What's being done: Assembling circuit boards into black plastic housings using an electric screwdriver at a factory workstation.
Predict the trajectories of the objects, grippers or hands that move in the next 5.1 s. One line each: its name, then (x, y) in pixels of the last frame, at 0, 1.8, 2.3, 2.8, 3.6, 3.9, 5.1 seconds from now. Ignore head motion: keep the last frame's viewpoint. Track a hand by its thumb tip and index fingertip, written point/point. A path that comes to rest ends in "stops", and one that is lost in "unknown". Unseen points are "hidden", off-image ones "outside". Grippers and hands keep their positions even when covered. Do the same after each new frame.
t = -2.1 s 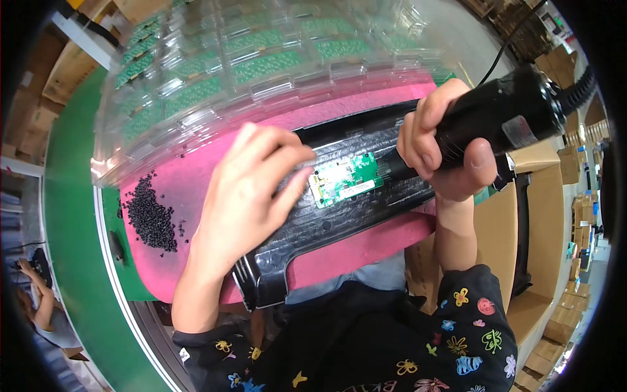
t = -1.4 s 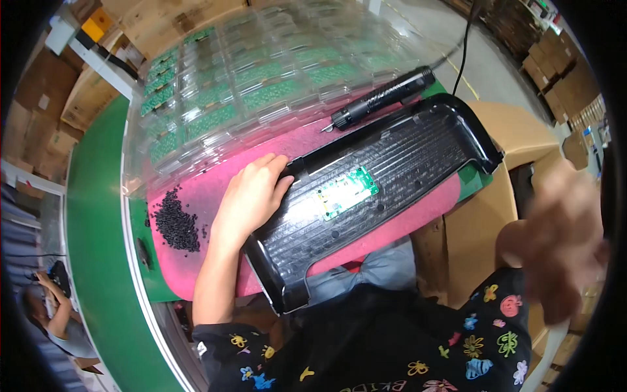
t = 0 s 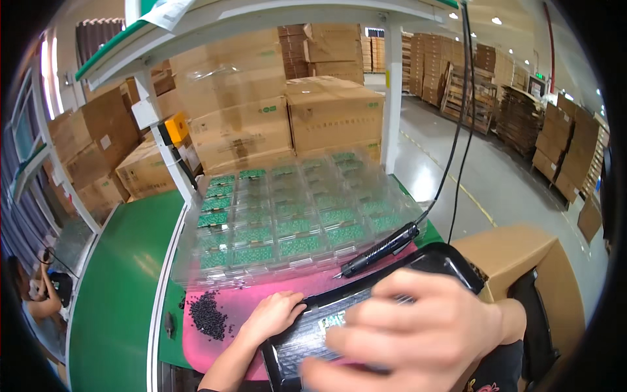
black plastic housing: (348, 318) (106, 325) hidden hidden (113, 363) stops
green circuit board: (335, 321) (111, 332) hidden hidden (117, 368) stops
black plastic housing: hidden hidden (529, 327) (553, 296) (433, 296) (390, 305) (358, 317)
left hand: (305, 308)/(300, 301) (110, 331)/(94, 329) (181, 295)/(165, 279) (261, 259)/(258, 244) (315, 380)/(314, 324) (285, 329)/(301, 292) (314, 310)/(300, 264)
right hand: (368, 361)/(348, 368) (504, 391)/outside (509, 341)/(527, 330) (555, 308)/(562, 304) (500, 245)/(495, 228) (413, 330)/(381, 310) (212, 234)/(218, 212)

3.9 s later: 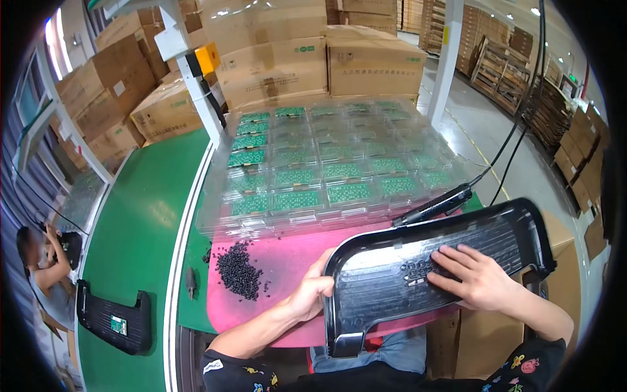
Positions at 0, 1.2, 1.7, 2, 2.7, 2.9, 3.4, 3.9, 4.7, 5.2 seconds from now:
black electric screwdriver: (433, 207) (433, 207) (433, 207) (433, 207) (433, 207) (433, 207) (433, 207) (433, 207) (419, 185) (440, 219)
black plastic housing: (431, 269) (395, 278) stops
green circuit board: (246, 158) (242, 160) (317, 182) (369, 241) (392, 268) (387, 277) stops
left hand: (333, 289)/(348, 248) (359, 268)/(348, 216) (309, 226)/(282, 214) (355, 252)/(363, 226) (359, 291)/(366, 259) (363, 296)/(365, 268) (360, 299)/(365, 269) (364, 289)/(364, 256) (245, 274)/(250, 268) (368, 247)/(369, 240)
right hand: (456, 299)/(432, 273) (245, 177)/(251, 152) (357, 210)/(342, 174) (401, 248)/(389, 229) (411, 283)/(413, 250) (408, 291)/(405, 262) (409, 292)/(405, 261) (422, 276)/(425, 236) (416, 176)/(414, 168) (477, 187)/(455, 184)

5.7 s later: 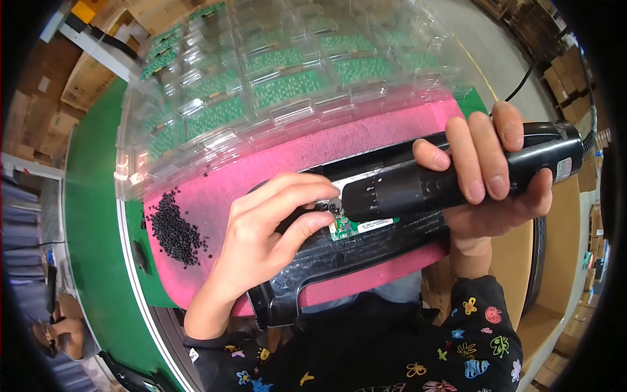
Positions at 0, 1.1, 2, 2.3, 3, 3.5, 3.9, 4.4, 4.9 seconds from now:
black electric screwdriver: (460, 171) (476, 188) (471, 195) (503, 176) (494, 161) (489, 147) (483, 135) (454, 134) (479, 168)
left hand: (329, 219)/(328, 191) (340, 228)/(326, 216) (339, 239)/(324, 222) (339, 245)/(331, 197) (333, 244)/(328, 203) (332, 243)/(327, 208) (330, 240)/(323, 210) (343, 233)/(331, 200) (318, 200)/(317, 193)
right hand: (555, 180)/(520, 137) (553, 220)/(528, 171) (541, 224)/(504, 178) (561, 182)/(515, 139) (508, 163)/(468, 130) (466, 169)/(437, 132) (451, 148)/(422, 125) (505, 53)/(439, 73) (565, 173)/(485, 140)

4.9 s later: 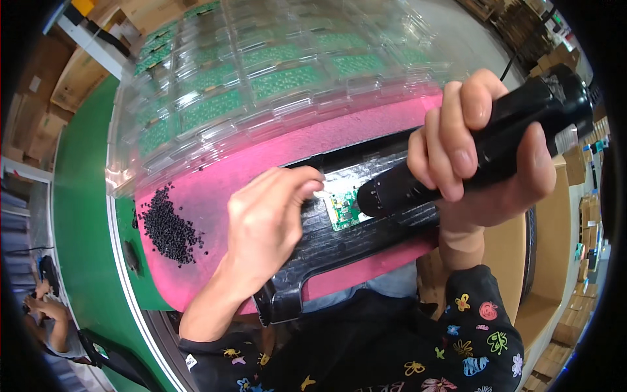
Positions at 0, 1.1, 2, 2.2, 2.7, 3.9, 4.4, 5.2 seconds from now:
black electric screwdriver: (475, 145) (455, 179) (390, 136) (393, 144) (447, 177) (455, 162) (434, 185) (408, 213)
left hand: (318, 189)/(317, 181) (335, 210)/(325, 204) (320, 202)/(311, 199) (326, 204)/(314, 199) (342, 217)/(333, 208) (224, 178)/(218, 178) (210, 172)/(193, 170) (201, 165)/(197, 167)
right hand: (552, 134)/(481, 111) (544, 216)/(502, 160) (368, 158)/(347, 129) (423, 137)/(372, 120) (552, 170)/(504, 137) (518, 167)/(445, 138) (455, 207)/(400, 162) (387, 290)/(359, 203)

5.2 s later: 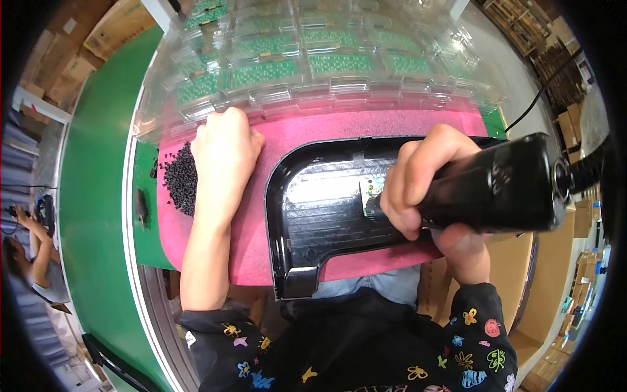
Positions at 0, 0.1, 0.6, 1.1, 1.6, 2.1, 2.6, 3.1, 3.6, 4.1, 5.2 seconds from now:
black electric screwdriver: (470, 188) (481, 182) (507, 186) (533, 180) (519, 171) (482, 128) (305, 71) (324, 90) (329, 120) (413, 94) (429, 101)
black plastic housing: (392, 201) (392, 201) (392, 201) (392, 201) (392, 201) (394, 202) (402, 202) (402, 205) (401, 204) (405, 218) hidden
green circuit board: (375, 196) (375, 196) (375, 196) (375, 196) (375, 196) (392, 198) (393, 199) (395, 200) (393, 201) (393, 213) hidden
left hand: (241, 125)/(235, 127) (259, 130)/(253, 130) (358, 204)/(361, 195) (356, 223)/(337, 133) (319, 149)/(323, 135) (325, 170)/(334, 136) (327, 176)/(337, 149) (329, 173)/(337, 148) (332, 176)/(332, 159) (330, 177)/(320, 168) (157, 162)/(131, 132)
right hand: (455, 250)/(420, 179) (485, 228)/(439, 172) (580, 225)/(551, 175) (549, 211)/(512, 164) (540, 210)/(504, 165) (549, 69)/(486, 65) (262, 94)/(267, 57) (293, 121)/(282, 76) (326, 152)/(305, 117) (468, 96)/(464, 81) (508, 279)/(517, 276)

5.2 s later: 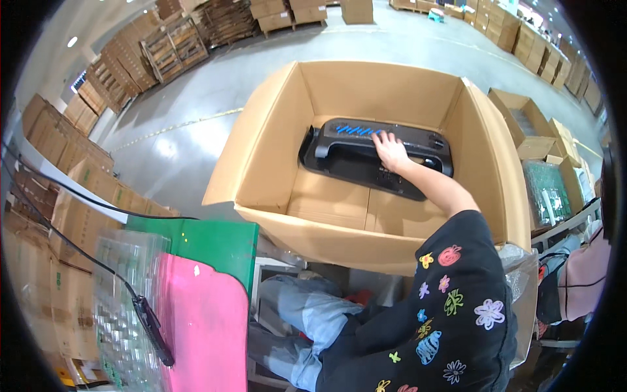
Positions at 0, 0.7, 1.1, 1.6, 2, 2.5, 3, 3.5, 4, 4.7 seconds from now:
black plastic housing: (382, 140) (380, 57) (256, 240) (235, 338) (232, 334) (235, 339) stops
green circuit board: hidden hidden hidden (111, 391) (120, 377) (114, 380) (165, 368) (208, 362) (215, 359) (222, 347)
left hand: outside outside (196, 361)/(172, 341) (193, 375)/(189, 376) (192, 373)/(188, 373) (156, 391)/outside (183, 378)/(169, 364) (224, 382)/(203, 368) (224, 382)/(204, 368) outside
right hand: (382, 152)/(380, 137) (402, 52)/(404, 45) (252, 264)/(248, 244) (147, 371)/(138, 367) (135, 385)/(130, 374) (137, 368)/(117, 370) (185, 341)/(155, 340) (224, 344)/(198, 339) (228, 342)/(200, 340) (150, 294)/(140, 285)

